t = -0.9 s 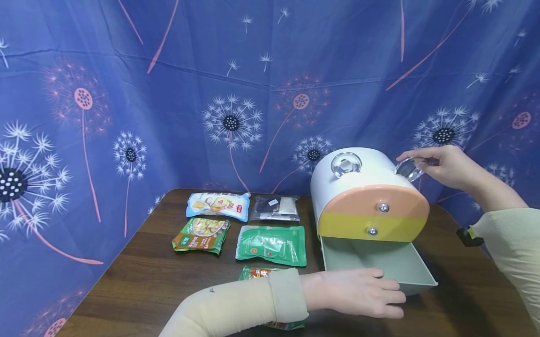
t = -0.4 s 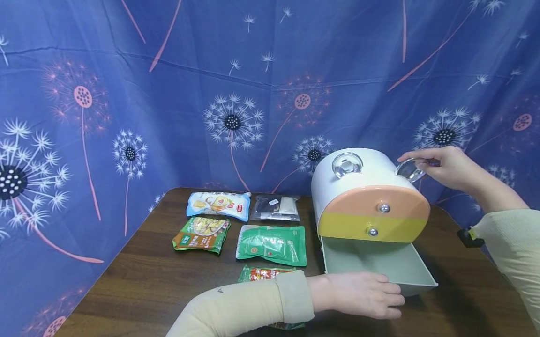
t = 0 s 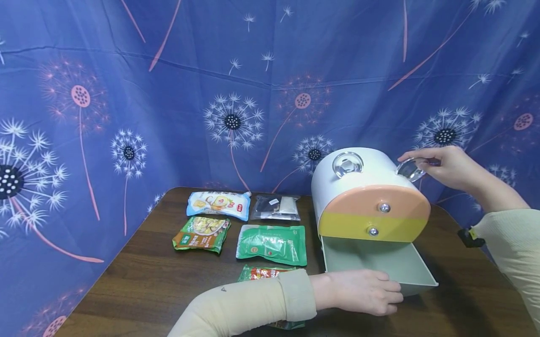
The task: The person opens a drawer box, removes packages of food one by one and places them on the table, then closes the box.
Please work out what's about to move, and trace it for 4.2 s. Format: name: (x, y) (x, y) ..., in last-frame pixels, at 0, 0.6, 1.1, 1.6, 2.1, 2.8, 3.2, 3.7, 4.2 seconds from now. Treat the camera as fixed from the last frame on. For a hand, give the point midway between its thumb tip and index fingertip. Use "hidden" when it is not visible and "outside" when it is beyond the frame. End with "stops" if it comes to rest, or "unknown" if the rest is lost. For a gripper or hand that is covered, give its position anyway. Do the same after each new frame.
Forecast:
pale green drawer: (377, 262) (376, 256) (377, 254) (379, 250) (389, 252) (389, 250) stops
left hand: (399, 308) (393, 297) (391, 290) (389, 282) (385, 271) (382, 265) (379, 261) stops

